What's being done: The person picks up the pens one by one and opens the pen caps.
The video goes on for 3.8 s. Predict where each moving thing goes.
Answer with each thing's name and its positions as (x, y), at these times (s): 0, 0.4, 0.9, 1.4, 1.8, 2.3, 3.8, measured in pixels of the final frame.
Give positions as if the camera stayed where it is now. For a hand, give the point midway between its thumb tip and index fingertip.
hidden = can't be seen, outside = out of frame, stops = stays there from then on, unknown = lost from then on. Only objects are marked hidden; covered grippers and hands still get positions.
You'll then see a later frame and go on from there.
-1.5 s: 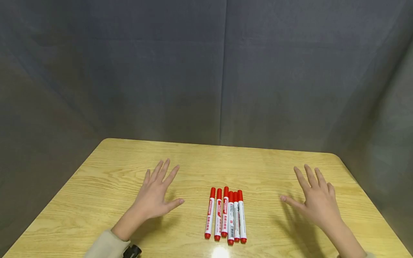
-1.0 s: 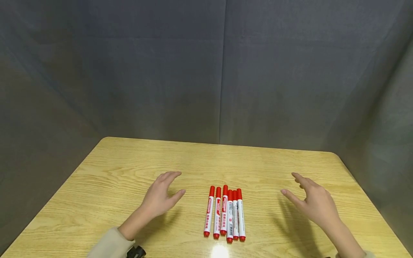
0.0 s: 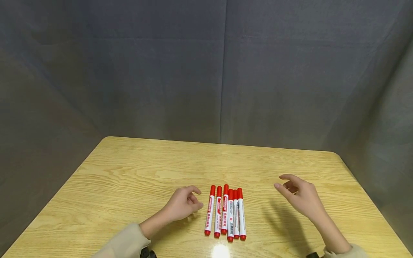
white marker with red end: (210, 212) (210, 212) (210, 212) (212, 212) (210, 209) (209, 207) (208, 200)
red marker cap: (212, 190) (212, 190) (212, 190) (214, 190) (213, 188) (214, 187) (212, 179)
left hand: (203, 195) (207, 201) (211, 208) (212, 205) (210, 203) (210, 203) (211, 198)
right hand: (273, 178) (273, 177) (275, 177) (278, 176) (280, 175) (280, 176) (244, 173)

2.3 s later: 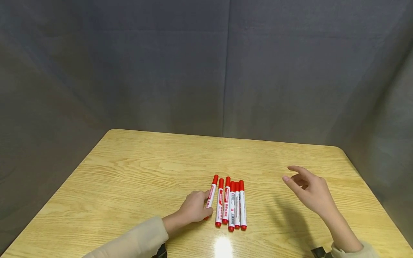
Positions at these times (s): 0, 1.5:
right hand: (281, 170) (246, 167)

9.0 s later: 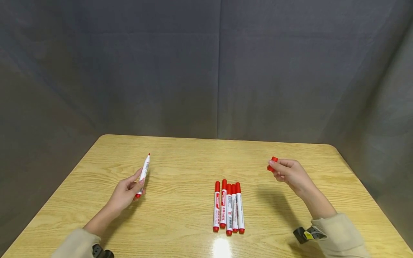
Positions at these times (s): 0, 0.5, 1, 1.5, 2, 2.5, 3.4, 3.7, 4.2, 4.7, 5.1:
white marker with red end: (143, 175) (139, 180) (139, 185) (138, 186) (140, 187) (139, 187) (141, 181) stops
red marker cap: (272, 164) (273, 165) (274, 166) (276, 165) (277, 166) (277, 169) (279, 173) (280, 174) (286, 175) (288, 179) (286, 179)
left hand: (148, 171) (145, 175) (145, 178) (146, 180) (146, 182) (144, 180) (148, 174) (156, 173) (161, 175) (164, 176) (165, 176)
right hand: (266, 164) (267, 165) (268, 165) (269, 165) (270, 166) (269, 168) (272, 173) (273, 172) (280, 174) (282, 176) (282, 177)

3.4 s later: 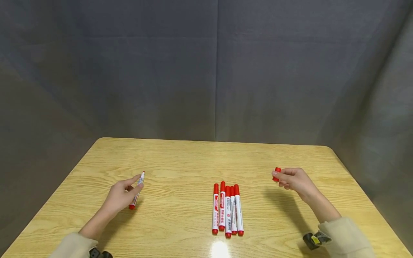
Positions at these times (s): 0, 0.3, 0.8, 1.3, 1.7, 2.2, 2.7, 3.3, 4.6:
red marker cap: (277, 174) (278, 175) (284, 177) (286, 180) stops
left hand: (147, 176) (154, 176) (159, 178) (163, 178) (164, 179) (176, 183) (194, 188) (209, 194) (216, 201)
right hand: (270, 174) (272, 173) (278, 175) (280, 177) (280, 178) (282, 176) (284, 174) stops

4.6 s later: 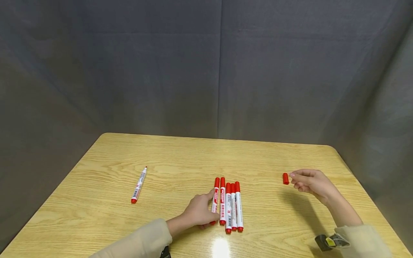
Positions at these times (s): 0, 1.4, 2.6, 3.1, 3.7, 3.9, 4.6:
white marker with red end: (215, 203) (212, 187) (219, 186) (220, 182) (220, 179) stops
red marker cap: (217, 183) (217, 165) (228, 164) (231, 163) (231, 162) (231, 161) (234, 159)
left hand: (216, 198) (213, 186) (223, 183) (221, 180) (222, 178) stops
right hand: (286, 174) (259, 170) (226, 160) (228, 159) (230, 157) (230, 156) (233, 154)

